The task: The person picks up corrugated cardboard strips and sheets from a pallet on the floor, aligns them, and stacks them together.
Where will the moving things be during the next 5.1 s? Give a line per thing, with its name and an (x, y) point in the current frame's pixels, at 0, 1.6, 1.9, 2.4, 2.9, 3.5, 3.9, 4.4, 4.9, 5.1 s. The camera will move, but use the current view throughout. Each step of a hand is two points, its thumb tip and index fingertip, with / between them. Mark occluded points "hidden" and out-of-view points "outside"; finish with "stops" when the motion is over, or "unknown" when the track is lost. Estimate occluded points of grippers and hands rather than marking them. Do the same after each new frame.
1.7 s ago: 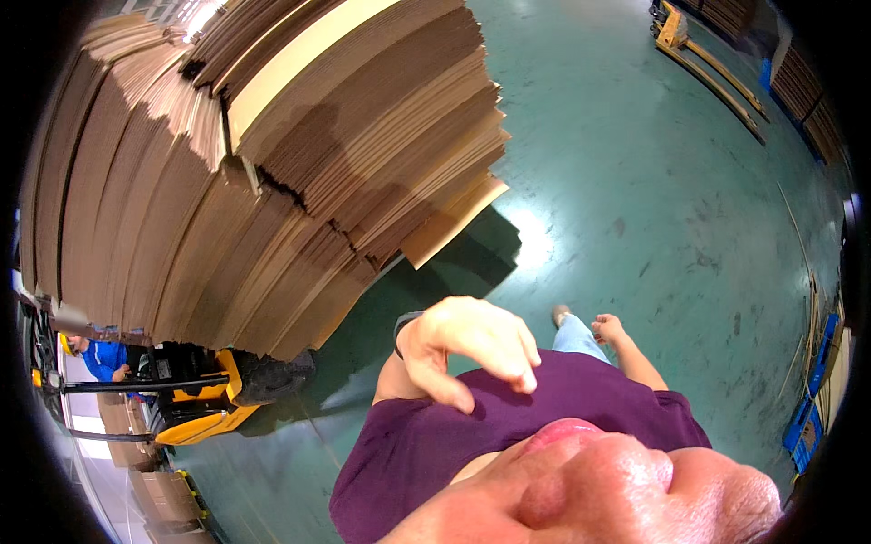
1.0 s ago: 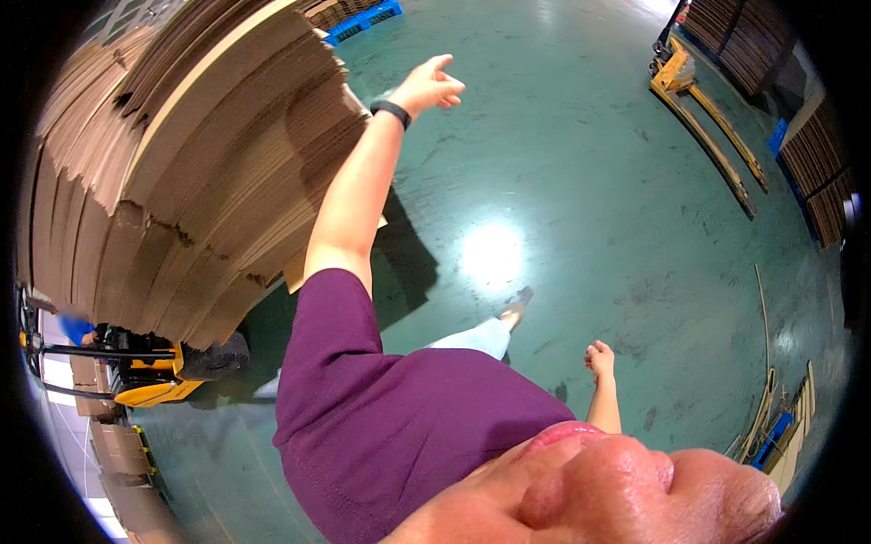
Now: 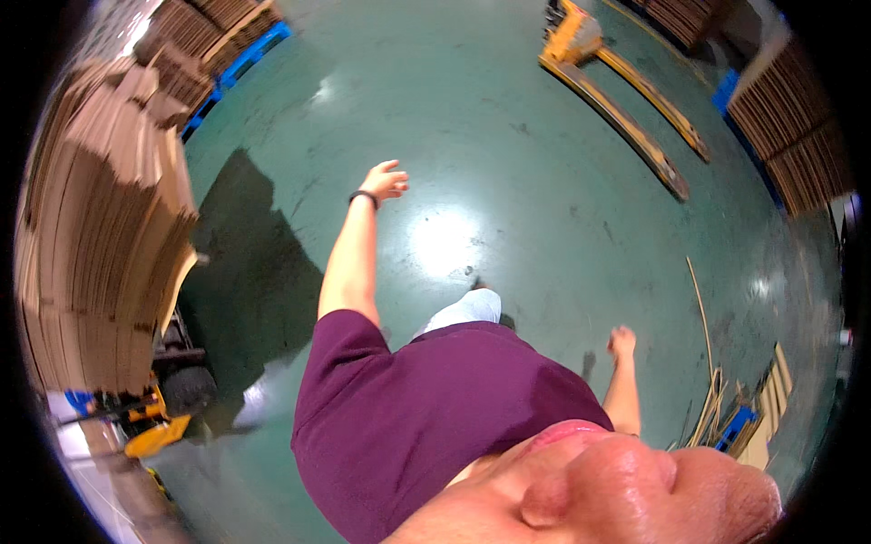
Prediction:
yellow pallet jack: (574, 44) (574, 44) (580, 20) (593, 13) outside outside outside stops
left hand: (404, 175)/(396, 163) outside outside outside outside outside outside outside outside outside
right hand: (613, 331)/(615, 336) (638, 77)/(638, 76) (659, 102)/(660, 105) (657, 37)/(654, 38) outside outside outside outside outside outside

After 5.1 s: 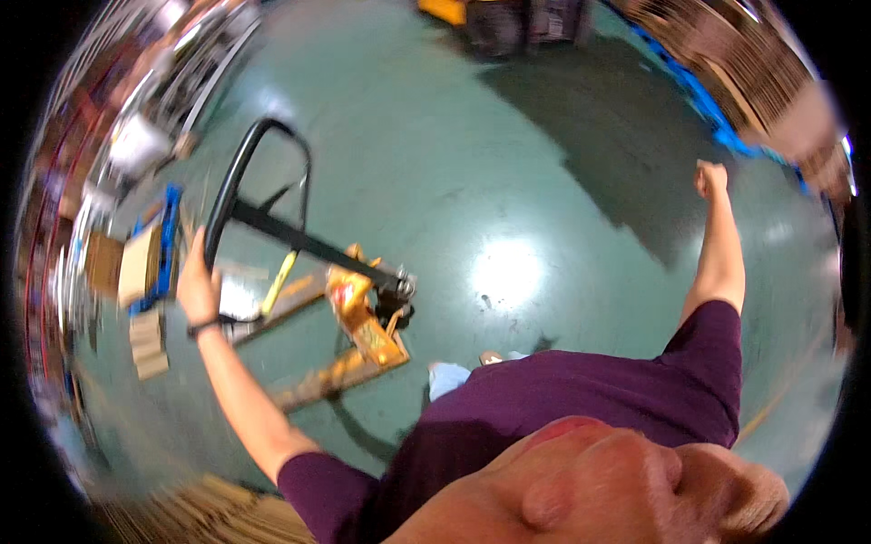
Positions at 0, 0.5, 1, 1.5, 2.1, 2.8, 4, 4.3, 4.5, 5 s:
yellow pallet jack: (365, 320) (331, 319) (315, 297) (282, 226) (253, 189) (188, 322) stops
left hand: (210, 266)/(202, 222) (220, 249)/(216, 218) (222, 253)/(210, 221) (185, 284)/(163, 267) (178, 307)/(161, 305) (298, 205)/(303, 215) (183, 223)/(184, 228) (182, 223)/(181, 231) (184, 224)/(183, 231) (177, 220)/(176, 222)
right hand: (702, 161)/(703, 176) (358, 145)/(373, 120) (280, 118)/(282, 106) (245, 165)/(239, 154) (254, 152)/(239, 164) (219, 150)/(215, 157) (187, 196)/(189, 195) stops

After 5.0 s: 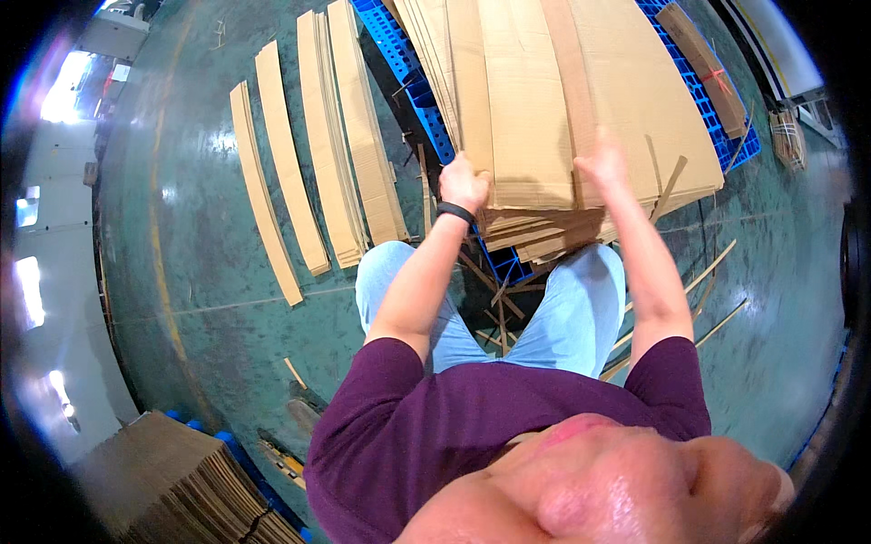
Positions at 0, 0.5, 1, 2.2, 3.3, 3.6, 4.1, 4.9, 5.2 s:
bundle of narrow cardboard strips: (520, 95) (524, 125) (518, 151) (520, 201) (496, 197) (481, 222) (501, 195) (511, 199) (529, 201)
left hand: (485, 174)/(474, 163) (482, 215)/(477, 195) (478, 235)/(481, 219) (503, 249)/(500, 212) (470, 271)/(466, 261) (479, 265)/(474, 271) (516, 270)/(516, 259) (502, 341)/(516, 322) (508, 294)/(483, 206)
right hand: (576, 159)/(588, 135) (557, 186)/(559, 177) (532, 210)/(531, 191) (522, 220)/(511, 210) (509, 134)/(508, 131) (503, 146)/(495, 146) (529, 126)/(511, 126) (544, 134)/(524, 132) (578, 147)/(550, 139)

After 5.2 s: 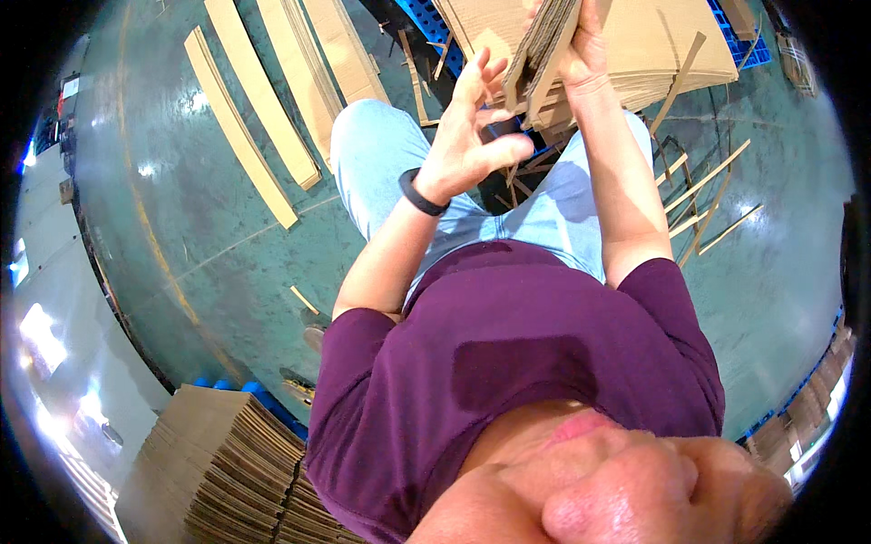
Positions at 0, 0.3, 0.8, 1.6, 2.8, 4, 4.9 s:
bundle of narrow cardboard strips: (548, 41) (569, 50) (534, 44) (578, 10) outside (432, 75) (316, 103)
left hand: (536, 150)/(490, 54) (510, 115)/(512, 98) (477, 130)/(459, 148) (516, 138)/(508, 91) (394, 62)/(332, 18) (317, 225)/(298, 219) (360, 247)/(324, 210)
right hand: (590, 1)/outside (604, 20)/(568, 8) (547, 32)/(518, 23) (525, 36)/(527, 42) unknown

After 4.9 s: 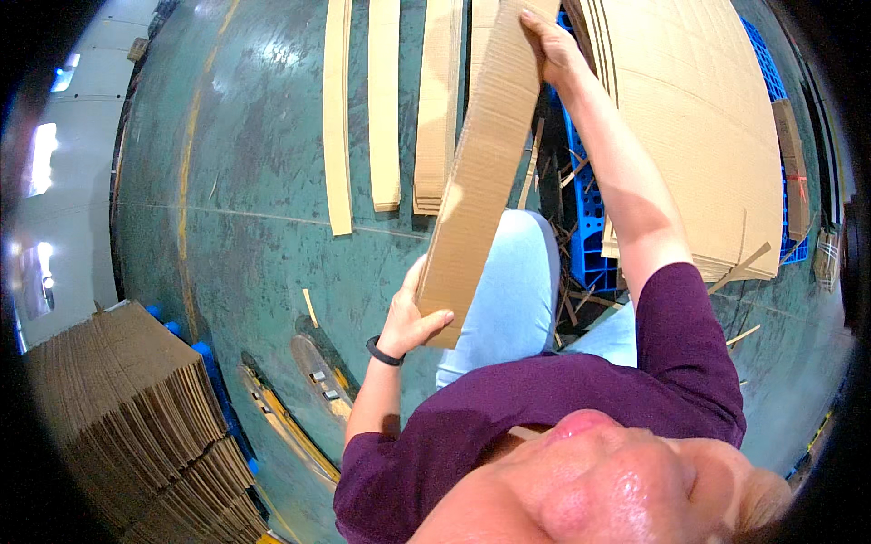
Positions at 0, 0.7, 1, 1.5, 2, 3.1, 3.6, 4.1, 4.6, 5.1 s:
bundle of narrow cardboard strips: (490, 156) (480, 94) (489, 90) (664, 193) stops
bundle of wide cardboard sheets: (640, 116) (640, 116) (640, 116) (640, 116) (652, 128) (659, 117) (604, 91) (604, 96) (603, 116) (581, 175)
left hand: (451, 311)/(430, 257) (485, 189)/(470, 158) (487, 189)/(467, 160) (496, 158)/(477, 133) (614, 159)/(591, 138) (640, 90)/(629, 87) (558, 110)/(543, 81) (517, 184)/(509, 137) (528, 164)/(521, 119) (456, 329)/(447, 250)
right hand: (522, 13)/(519, 11) (483, 118)/(491, 98) (490, 144)/(499, 116) (659, 225)/(671, 203) (702, 208)/(722, 199) (680, 189)/(689, 168) (665, 149)/(683, 125) (660, 114)/(672, 93) (658, 113)/(666, 90) (648, 89)/(625, 80)

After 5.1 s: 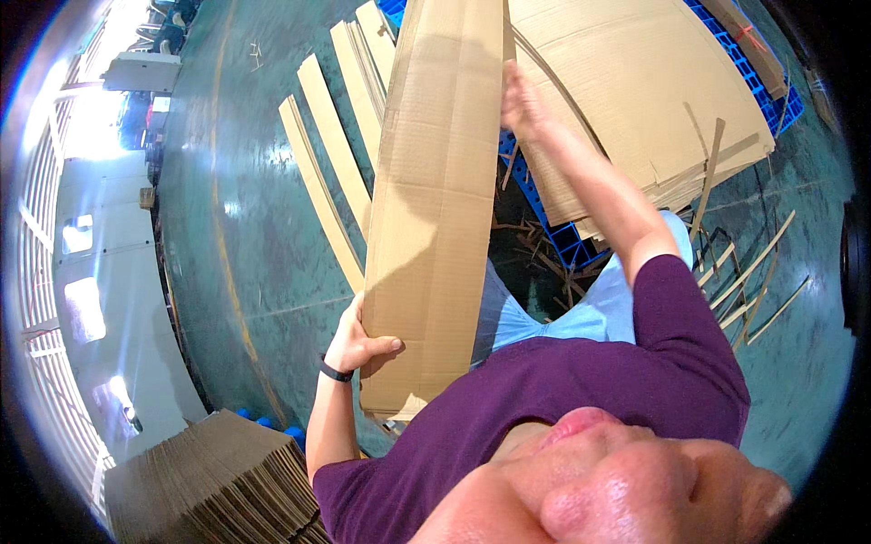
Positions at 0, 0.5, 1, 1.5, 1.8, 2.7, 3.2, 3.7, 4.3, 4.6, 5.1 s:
bundle of wide cardboard sheets: (435, 190) (672, 38) (800, 328) hidden (821, 319) (737, 309) (739, 327) (735, 342) (719, 331) (727, 342) (722, 335)
left hand: (402, 340)/(386, 286) (409, 216)/(398, 158) (636, 176)/(644, 164) (737, 342)/(753, 329) (803, 236)/(806, 236) (741, 254)/(732, 242) (755, 273)/(745, 260) (761, 301)/(754, 292) (734, 280)/(731, 268) (746, 297)/(737, 287) (733, 282)/(730, 275)
right hand: (508, 65)/(495, 68) (742, 21)/outside (814, 335)/(819, 314) unknown

